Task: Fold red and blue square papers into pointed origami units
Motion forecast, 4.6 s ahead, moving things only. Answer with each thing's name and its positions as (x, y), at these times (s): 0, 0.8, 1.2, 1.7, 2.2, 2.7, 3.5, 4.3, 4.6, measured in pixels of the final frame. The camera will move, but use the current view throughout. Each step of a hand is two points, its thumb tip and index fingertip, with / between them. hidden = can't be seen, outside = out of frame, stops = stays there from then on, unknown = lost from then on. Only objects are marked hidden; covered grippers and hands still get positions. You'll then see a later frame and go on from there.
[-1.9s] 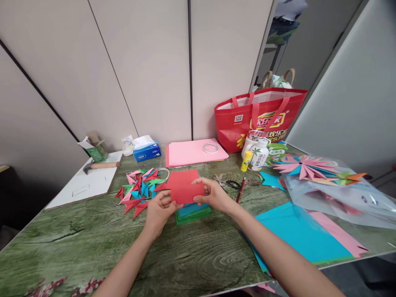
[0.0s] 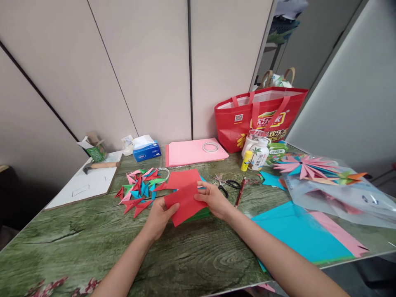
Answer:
right hand: (193, 194)/(194, 188) (190, 196)/(193, 186) (189, 197)/(188, 191) (189, 197)/(188, 194) (189, 197)/(187, 192) (188, 198)/(187, 194) (189, 196)/(191, 192) (188, 198)/(189, 198) (187, 209)/(188, 196)

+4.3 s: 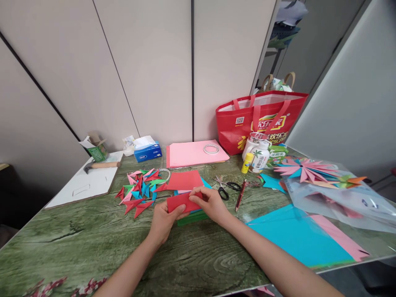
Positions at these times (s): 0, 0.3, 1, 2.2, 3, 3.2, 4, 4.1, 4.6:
red square paper: (184, 203) (185, 201) (184, 200) (176, 191) (185, 200) (188, 194) (185, 202) stops
left hand: (186, 206)/(185, 200) (186, 206)/(185, 200) (184, 205)/(184, 200) (177, 199)/(175, 193) (187, 208)/(181, 197) (183, 203)/(177, 197) (180, 199)/(172, 184) (182, 200)/(170, 183) (181, 201)/(176, 183)
right hand: (190, 199)/(191, 199) (188, 210)/(189, 197) (186, 209)/(190, 196) (201, 188)/(203, 182) (190, 206)/(188, 200) (193, 203)/(191, 196) (186, 211)/(180, 200) (184, 215)/(179, 197) (197, 189)/(196, 189)

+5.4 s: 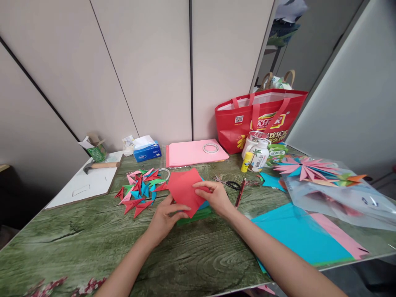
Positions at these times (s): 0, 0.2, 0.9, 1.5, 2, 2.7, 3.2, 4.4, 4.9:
left hand: (188, 212)/(192, 210) (183, 205)/(183, 205) (182, 202)/(181, 191) (182, 202)/(183, 195) (182, 202)/(183, 196) (184, 203)/(182, 195) stops
right hand: (196, 191)/(193, 187) (192, 197)/(190, 188) (185, 208)/(193, 186) (184, 207)/(188, 189) (184, 208)/(187, 192) (184, 209)/(186, 199) (183, 211)/(186, 205) (185, 208)/(187, 198) (185, 208)/(187, 193)

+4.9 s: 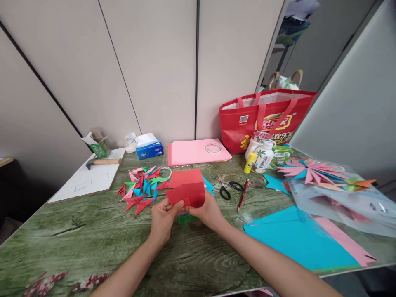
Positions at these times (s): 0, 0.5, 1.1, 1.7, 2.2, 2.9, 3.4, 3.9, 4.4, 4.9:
red square paper: (186, 195) (185, 192) (187, 191) (182, 189) (183, 187) (185, 187) stops
left hand: (185, 203)/(183, 196) (183, 201)/(180, 195) (183, 202)/(185, 197) (179, 197)/(167, 187) (179, 197)/(178, 188) (186, 203)/(184, 188) (187, 206)/(186, 191) (191, 209)/(185, 190) (191, 208)/(184, 190) (188, 204)/(185, 190)
right hand: (187, 207)/(189, 192) (187, 208)/(188, 195) (191, 207)/(190, 197) (188, 202)/(189, 194) (195, 199)/(186, 196) (189, 203)/(198, 191) (190, 200)/(194, 184) (190, 199)/(190, 192) stops

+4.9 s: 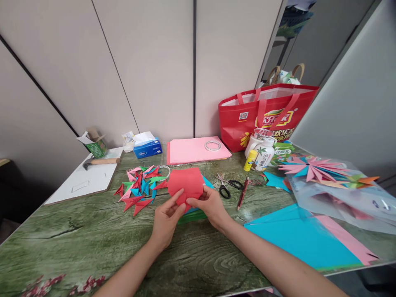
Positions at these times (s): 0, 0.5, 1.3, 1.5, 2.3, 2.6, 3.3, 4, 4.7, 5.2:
left hand: (186, 205)/(183, 190) (189, 208)/(182, 189) (188, 208)/(181, 190) (187, 208)/(181, 189) (189, 209)/(188, 201) (188, 209)/(186, 200) (186, 211)/(187, 202) (178, 199)/(177, 185) (177, 198)/(177, 186) (184, 203)/(182, 189)
right hand: (187, 202)/(190, 192) (187, 202)/(191, 192) (188, 203)/(189, 194) (190, 201)/(189, 193) (192, 201)/(194, 190) (189, 207)/(192, 187) (202, 184)/(202, 181) (195, 192)/(194, 187) (185, 214)/(185, 207) (187, 198)/(194, 198)

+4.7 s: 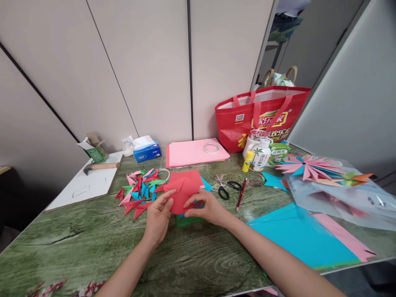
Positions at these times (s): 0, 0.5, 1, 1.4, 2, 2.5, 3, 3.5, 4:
left hand: (176, 200)/(176, 189) (184, 205)/(181, 191) (186, 208)/(181, 192) (186, 208)/(183, 194) (184, 208)/(180, 191) (183, 207)/(179, 191) (184, 208)/(181, 190) (178, 204)/(176, 184) (172, 199)/(171, 186)
right hand: (184, 216)/(185, 209) (187, 200)/(193, 200) (187, 200)/(194, 200) (187, 199)/(194, 199) (186, 207)/(188, 199) (192, 199)/(191, 193) (192, 197)/(196, 188) (196, 189)/(199, 187) (190, 212)/(181, 199)

